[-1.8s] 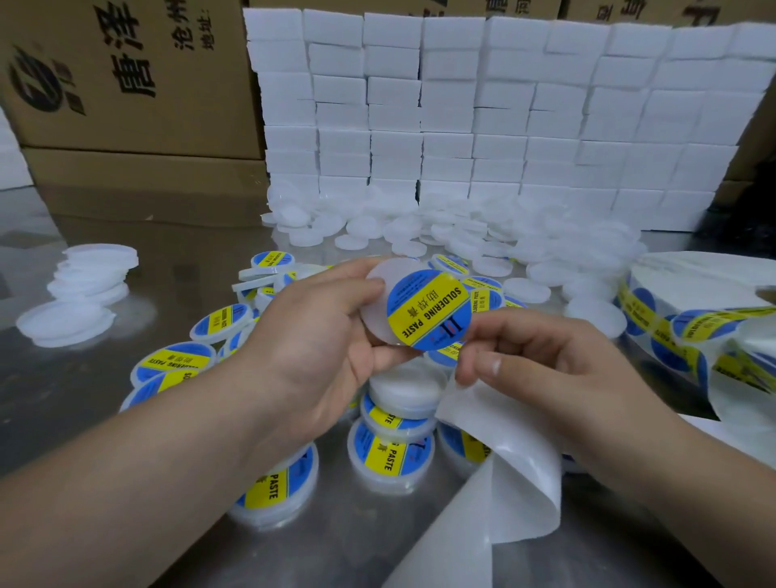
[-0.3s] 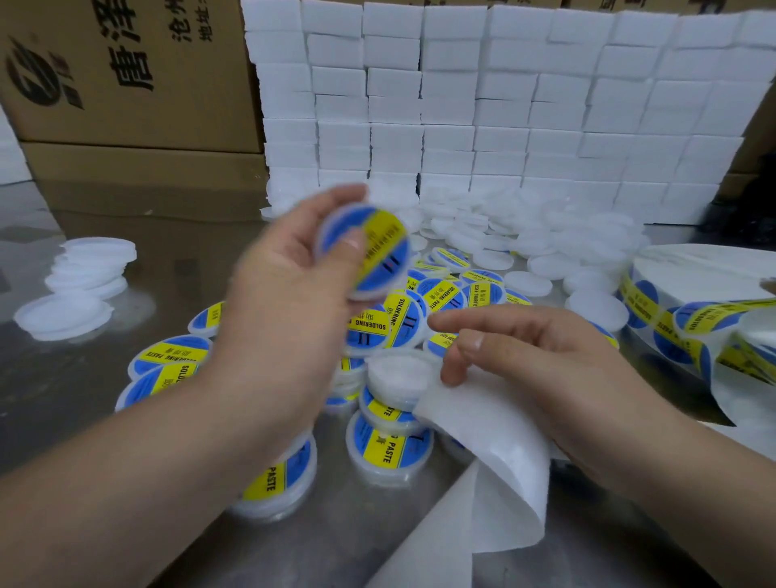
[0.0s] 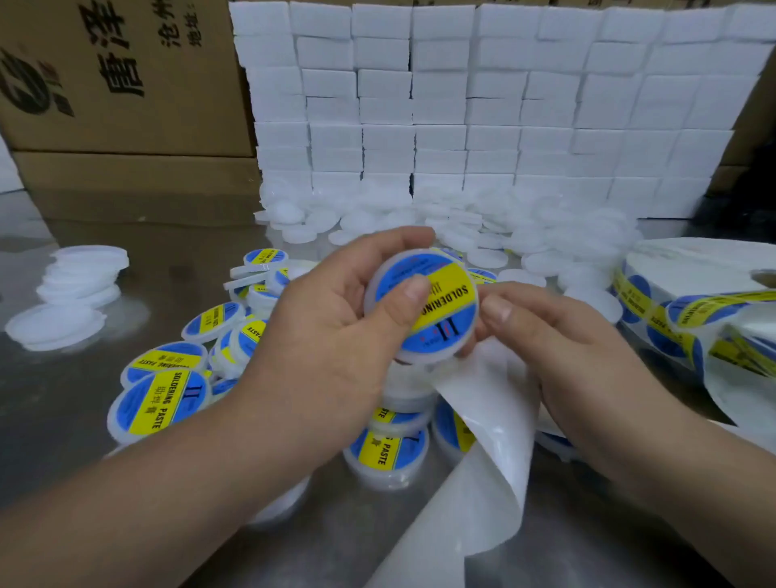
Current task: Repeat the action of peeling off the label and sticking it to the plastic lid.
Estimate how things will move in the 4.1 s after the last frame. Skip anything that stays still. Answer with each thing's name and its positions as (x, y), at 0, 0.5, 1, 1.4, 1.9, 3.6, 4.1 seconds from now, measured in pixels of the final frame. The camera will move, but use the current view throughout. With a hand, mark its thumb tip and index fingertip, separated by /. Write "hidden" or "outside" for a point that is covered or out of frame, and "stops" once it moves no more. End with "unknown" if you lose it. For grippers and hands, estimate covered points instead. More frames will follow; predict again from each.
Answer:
white plastic lid: (421, 306) (437, 342) (389, 271) hidden hidden (408, 363) (408, 363)
strip of labels on white backing paper: (487, 412) (487, 441) (463, 391) (430, 318) (420, 314) (500, 309) (490, 345)
round blue and yellow label: (423, 303) (438, 341) (394, 270) hidden hidden (412, 360) (412, 360)
round blue and yellow label: hidden hidden hidden hidden (438, 214) (499, 254) (490, 265)
left hand: (438, 270)/(444, 233) (456, 310)/(479, 274) (398, 265)/(398, 234) (389, 237)/(412, 258) (386, 247)/(426, 221) (361, 229)/(347, 230) (364, 80)/(399, 93)
right hand: (468, 309)/(435, 330) (442, 329)/(446, 361) (472, 312)/(440, 303) (462, 365)/(436, 260) (502, 358)/(455, 331) (508, 319)/(495, 250) (489, 302)/(481, 269)

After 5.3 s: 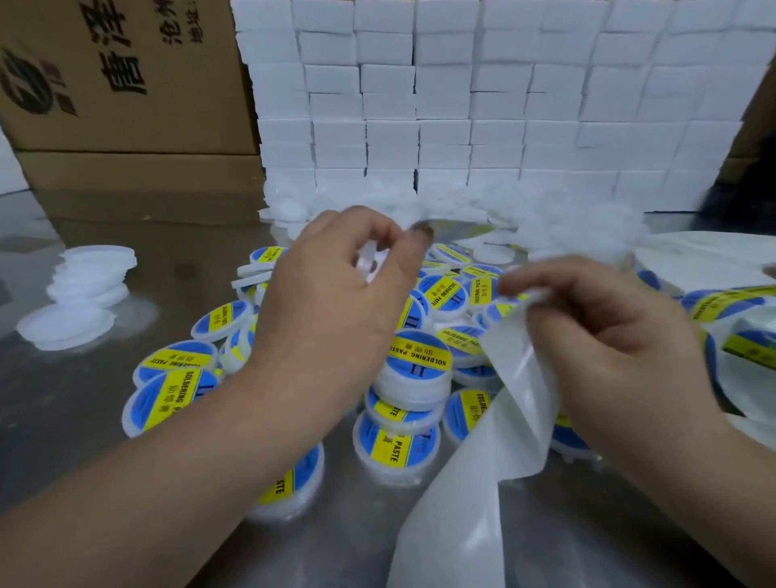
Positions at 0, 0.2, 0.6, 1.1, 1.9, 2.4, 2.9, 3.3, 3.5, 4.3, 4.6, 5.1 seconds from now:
white plastic lid: (371, 259) (387, 271) (391, 266) (413, 282) (434, 298) (435, 302) (384, 250) (451, 313) (452, 316) (432, 241) (394, 267) hidden
strip of labels on white backing paper: (521, 376) (520, 379) (524, 388) (516, 416) (517, 427) (516, 430) (506, 433) (510, 431) (511, 428) (512, 394) (476, 378) (449, 359)
round blue and yellow label: (455, 230) (466, 242) (493, 266) (455, 292) (441, 299) (439, 304) (387, 249) (452, 311) (454, 315) (436, 241) (399, 267) hidden
left hand: (429, 213)/(414, 258) (467, 259)/(431, 266) (456, 287)/(418, 254) (441, 268)/(470, 229) (480, 292)/(480, 244) (497, 293)/(494, 253) (417, 220)/(426, 188) (480, 273)/(488, 274) (462, 261)/(480, 263) (423, 246)/(421, 187) (400, 257)/(393, 213) (473, 261)/(488, 239)
right hand: (531, 315)/(489, 288) (536, 314)/(481, 309) (517, 282)/(500, 295) (489, 332)/(472, 354) (476, 348)/(442, 346) (472, 349)/(454, 363) (459, 332)/(435, 341) (470, 326)/(463, 371) (472, 325)/(462, 369) (521, 278)/(474, 318) (498, 337)/(461, 325) (494, 373)/(442, 337)

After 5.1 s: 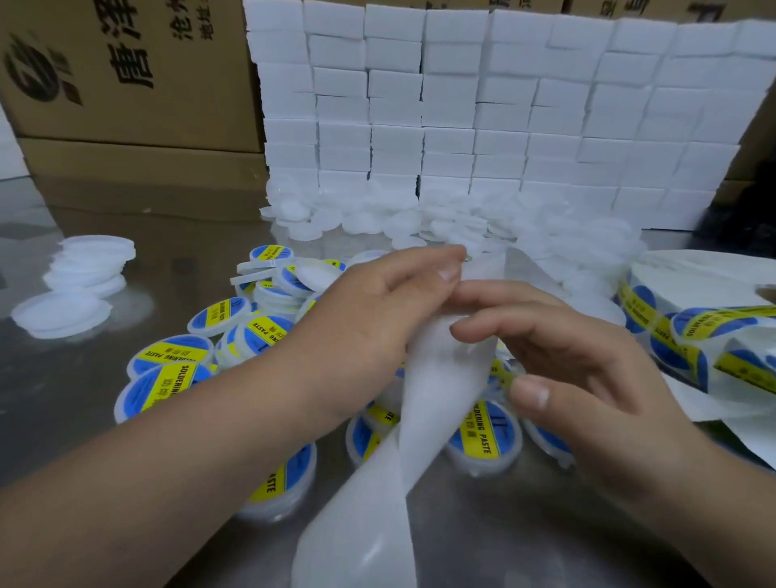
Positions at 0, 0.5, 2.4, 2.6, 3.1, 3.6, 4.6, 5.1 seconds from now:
white plastic lid: hidden hidden hidden (408, 194) (454, 266) (430, 272) (383, 283) (361, 272)
strip of labels on white backing paper: (446, 364) (431, 333) (547, 319) (541, 314) (511, 336) (493, 386) (516, 389) (529, 406)
round blue and yellow label: hidden (468, 245) (558, 262) (556, 258) (521, 267) (485, 320) (487, 305) (493, 271)
left hand: (474, 268)/(489, 247) (441, 277)/(463, 231) (427, 216)/(413, 219) (424, 178)/(416, 183) (507, 226)/(541, 212) (488, 338)/(465, 316) (471, 302)/(441, 250) (380, 239)/(410, 221)
right hand: (490, 379)/(439, 341) (570, 297)/(509, 299) (492, 313)/(489, 250) (534, 333)/(535, 244) (511, 310)/(489, 274) (509, 341)/(469, 339) (552, 308)/(482, 326) (510, 292)/(506, 308)

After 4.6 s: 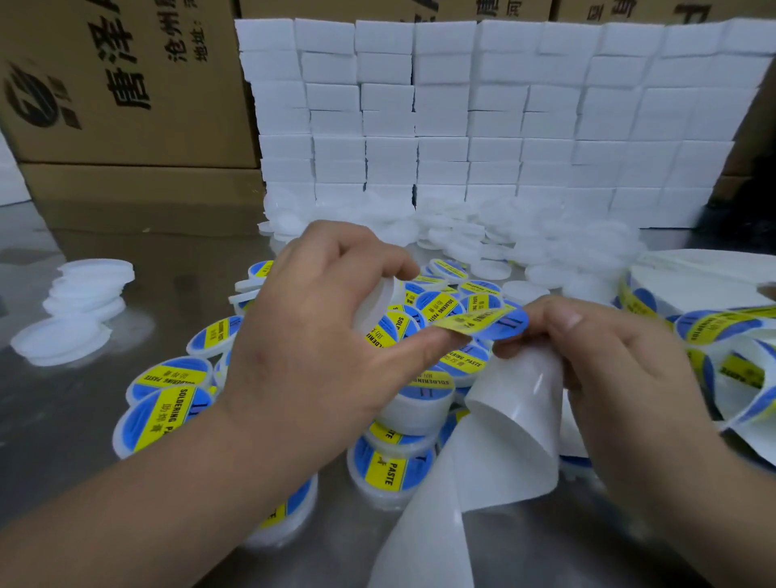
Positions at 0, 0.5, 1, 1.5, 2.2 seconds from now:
white plastic lid: (377, 303) (356, 290) (413, 330) (419, 339) (381, 298)
strip of labels on white backing paper: (515, 406) (530, 424) (516, 461) (516, 462) (523, 425)
round blue and yellow label: (483, 321) (487, 286) (427, 334) (426, 343) (385, 296)
left hand: (466, 319)/(434, 267) (374, 256)/(403, 237) (404, 259)/(466, 271) (459, 327)/(481, 276) (415, 254)/(411, 251)
right hand: (548, 323)/(479, 341) (506, 307)/(501, 324) (470, 368)/(436, 346) (465, 369)/(441, 370) (499, 334)/(467, 354)

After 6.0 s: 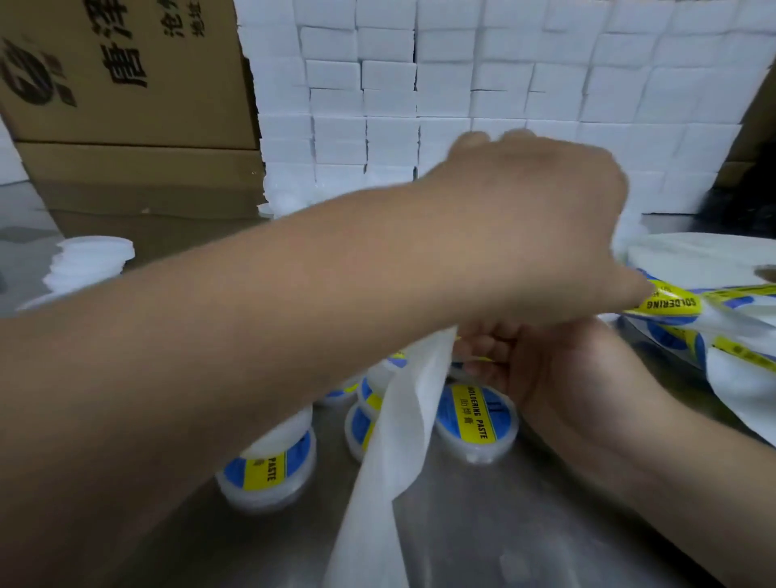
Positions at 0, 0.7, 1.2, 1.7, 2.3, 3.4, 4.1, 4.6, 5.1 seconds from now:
strip of labels on white backing paper: hidden hidden hidden (382, 362) (465, 287) (456, 290) (467, 264) (470, 259) (444, 250)

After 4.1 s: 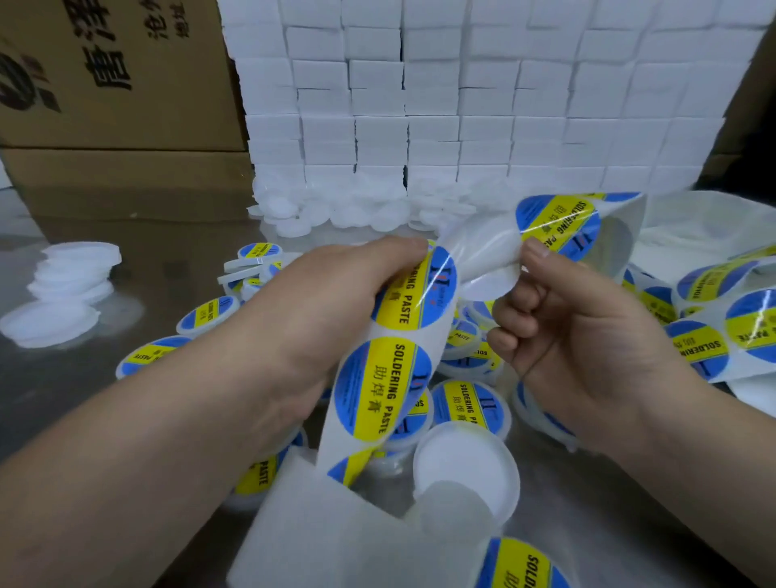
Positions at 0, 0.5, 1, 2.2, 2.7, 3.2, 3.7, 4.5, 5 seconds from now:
strip of labels on white backing paper: (455, 261) (458, 255) (432, 247) (460, 263) (427, 298) (398, 285) (430, 284) (564, 287) (539, 275)
left hand: (440, 280)/(436, 307) (456, 266)/(447, 239) (430, 243)/(409, 202) (465, 258)/(478, 283) (401, 218)/(457, 231) (356, 194)/(399, 227) (379, 185)/(393, 249) (371, 166)/(399, 161) (383, 222)/(392, 190)
right hand: (526, 250)/(542, 277) (473, 282)/(481, 290) (467, 294)/(443, 327) (525, 221)/(500, 257) (458, 305)/(411, 299) (485, 274)/(482, 286) (492, 261)/(423, 250) (551, 249)/(550, 223) (516, 285)/(526, 218)

